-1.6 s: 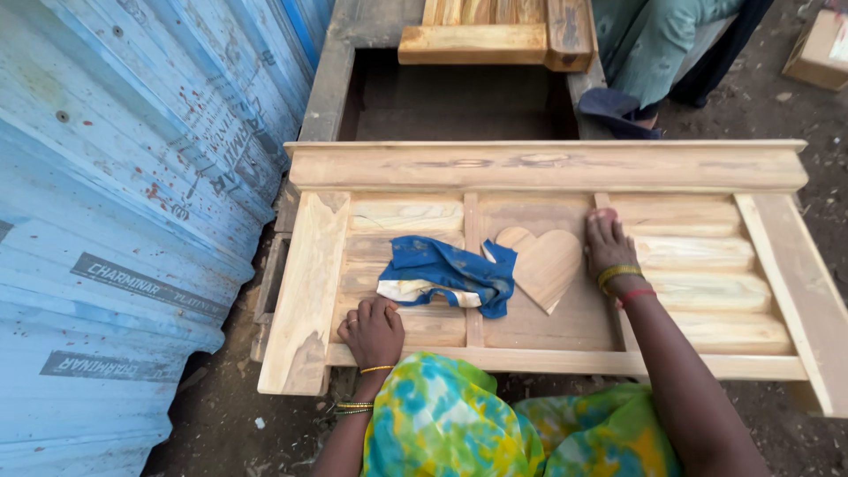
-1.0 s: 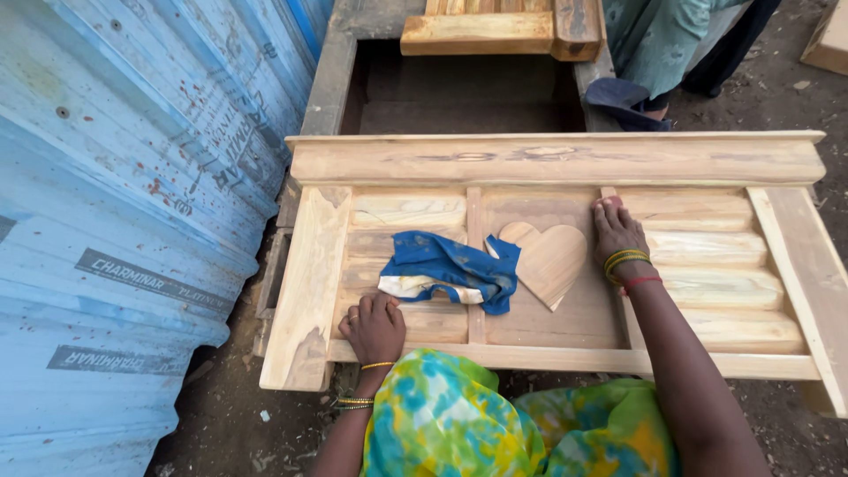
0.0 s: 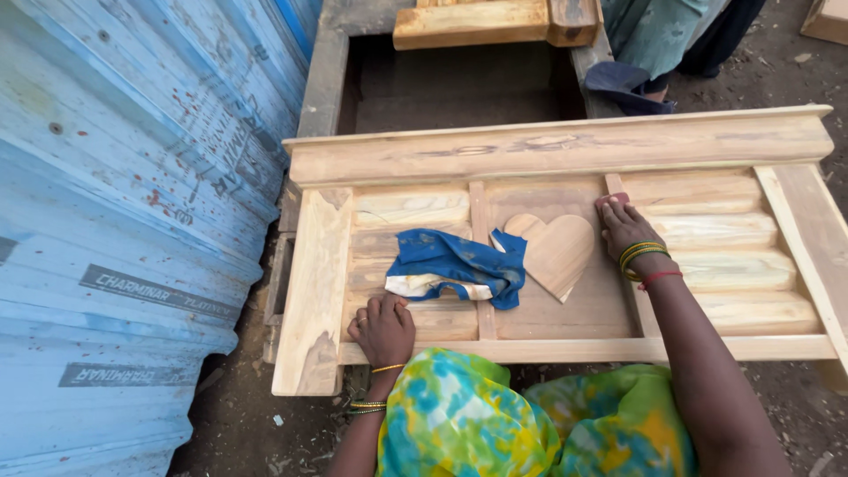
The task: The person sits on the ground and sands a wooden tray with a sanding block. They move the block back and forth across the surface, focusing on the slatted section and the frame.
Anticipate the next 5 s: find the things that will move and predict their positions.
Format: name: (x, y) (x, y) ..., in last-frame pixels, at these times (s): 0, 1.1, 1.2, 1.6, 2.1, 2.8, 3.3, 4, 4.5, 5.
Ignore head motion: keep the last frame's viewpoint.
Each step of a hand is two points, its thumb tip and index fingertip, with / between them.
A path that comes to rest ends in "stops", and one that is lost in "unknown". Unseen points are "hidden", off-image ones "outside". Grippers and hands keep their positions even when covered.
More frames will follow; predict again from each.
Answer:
small red sanding block: (615, 200) (637, 315) (637, 312) (663, 328) (686, 318) (761, 323) (724, 318) (780, 319) outside (830, 276)
left hand: (402, 307)/(400, 305) (395, 308)/(395, 306) (393, 309)/(394, 307) (392, 305)/(392, 304) (391, 298)/(393, 300) (392, 299)/(392, 300) (393, 297)/(395, 298) (390, 299)/(393, 300) (392, 298)/(393, 300) (391, 291)/(391, 289)
right hand: (606, 233)/(605, 203) (658, 359)/(625, 320) (658, 356)/(629, 314) (673, 352)/(659, 327) (694, 361)/(680, 320) (761, 367)/(753, 317) (726, 358)/(718, 316) (752, 370)/(773, 316) (847, 346)/outside (785, 296)/(812, 273)

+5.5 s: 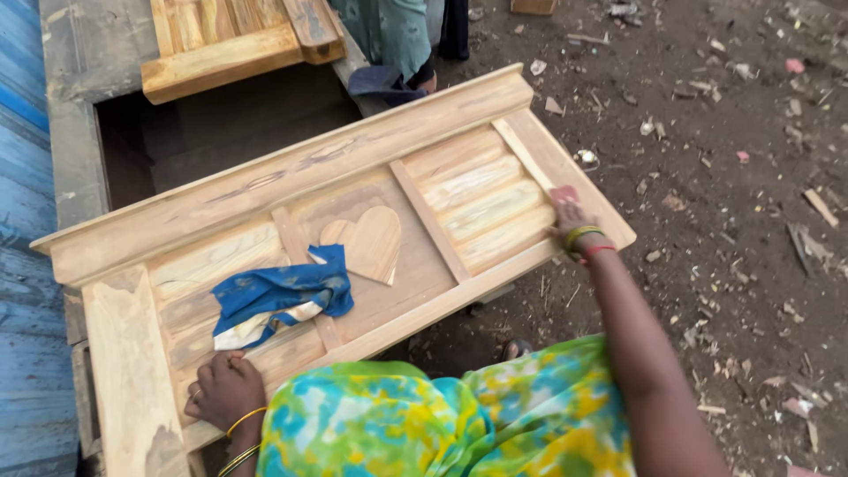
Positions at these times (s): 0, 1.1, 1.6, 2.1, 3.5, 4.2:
small red sanding block: (563, 195) (605, 206) (575, 187) hidden hidden hidden
left hand: (237, 363)/(239, 365) (394, 339)/(381, 332) (384, 334)/(382, 333) (379, 336)/(384, 313) (376, 329)/(378, 316) (379, 333)/(380, 321)
right hand: (549, 228)/(560, 201) (569, 225)/(576, 202) (567, 174)/(578, 183) (576, 168)/(580, 182) (585, 188)/(584, 201) (568, 182)/(573, 181)

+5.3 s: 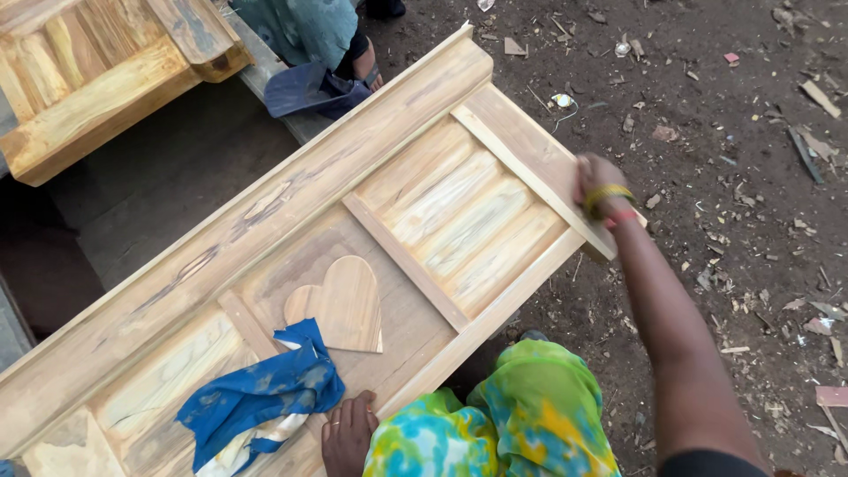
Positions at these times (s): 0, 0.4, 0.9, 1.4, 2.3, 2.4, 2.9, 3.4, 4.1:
small red sanding block: (582, 162) (600, 181) (625, 208) hidden hidden hidden (625, 203) (636, 214) (653, 233)
left hand: (370, 412)/(370, 395) (365, 411)/(367, 395) (373, 411)/(374, 396) (368, 407)/(372, 391) (366, 409)/(371, 389) (365, 411)/(368, 391) (369, 402)/(368, 385) (372, 409)/(368, 391) (388, 409)/(387, 394)
right hand: (583, 161)/(583, 162) (496, 95)/(500, 95) (628, 204)/(628, 207) (471, 112)/(497, 88) (482, 113)/(511, 91) (478, 115)/(502, 90) (585, 218)/(619, 196) (600, 200)/(633, 181) (625, 226)/(675, 219)

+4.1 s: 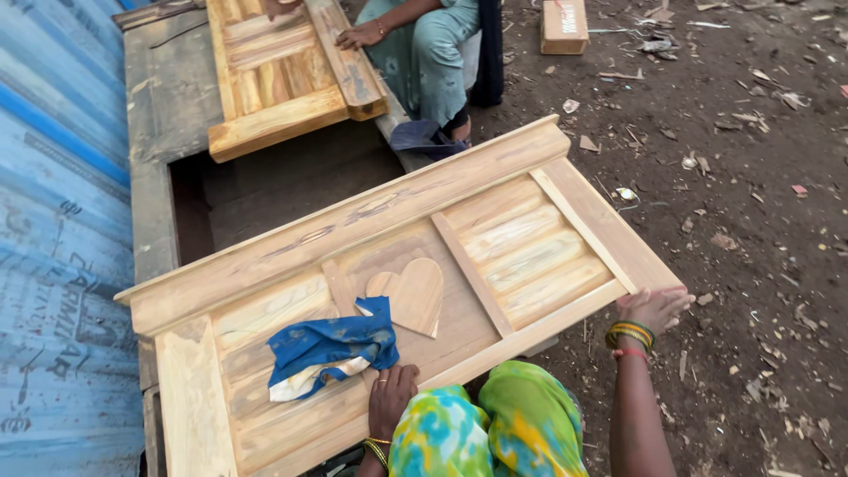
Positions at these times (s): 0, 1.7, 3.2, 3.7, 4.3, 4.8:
small red sanding block: (673, 293) hidden (623, 296) (641, 284) hidden hidden
right hand: (648, 283)/(694, 284) (692, 286)/(674, 289) (658, 288)/(634, 283) (667, 272)/(659, 273) (644, 292)/(667, 289) (635, 297)/(663, 295)

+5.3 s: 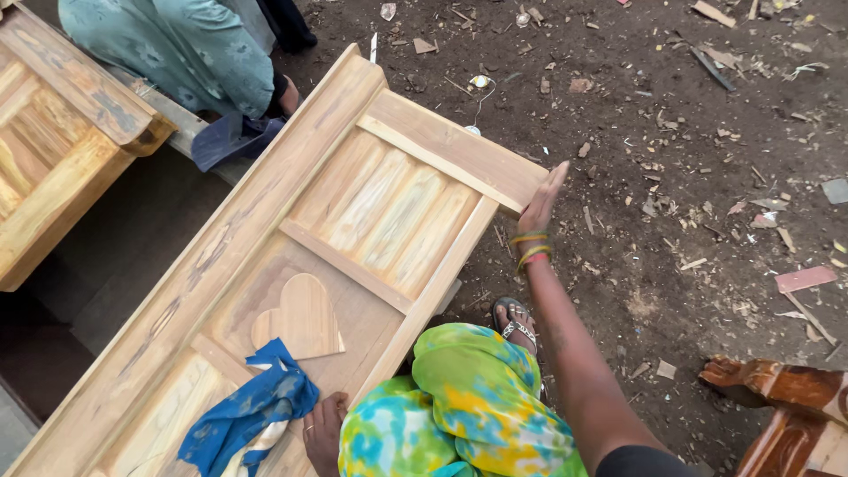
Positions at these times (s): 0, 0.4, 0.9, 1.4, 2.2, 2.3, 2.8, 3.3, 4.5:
small red sanding block: hidden (541, 187) (530, 180) (527, 198) (525, 195) (529, 188) (522, 193) (541, 250) (527, 175)
right hand: (549, 179)/(570, 161) (553, 168)/(575, 162) (547, 161)/(541, 169) (543, 181)/(561, 162) (540, 177)/(562, 159) (542, 169)/(565, 154) (537, 171)/(545, 160) (531, 238)/(554, 213) (511, 193)/(516, 166)

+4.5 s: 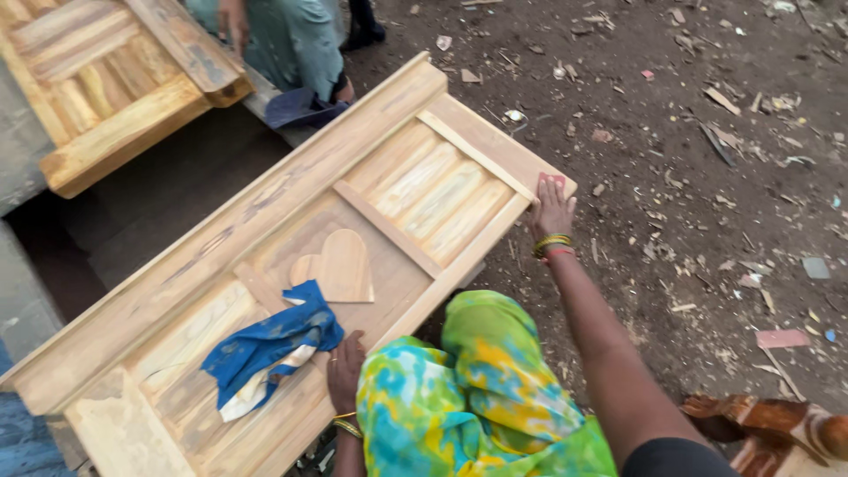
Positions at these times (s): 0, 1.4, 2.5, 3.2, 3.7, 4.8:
small red sanding block: (556, 182) (543, 154) (514, 141) (525, 144) (567, 175) (475, 133)
right hand: (540, 195)/(547, 173) (526, 170)/(529, 147) (495, 158)/(499, 136) (503, 161)/(505, 143) (558, 199)/(554, 192) (483, 151)/(488, 147)

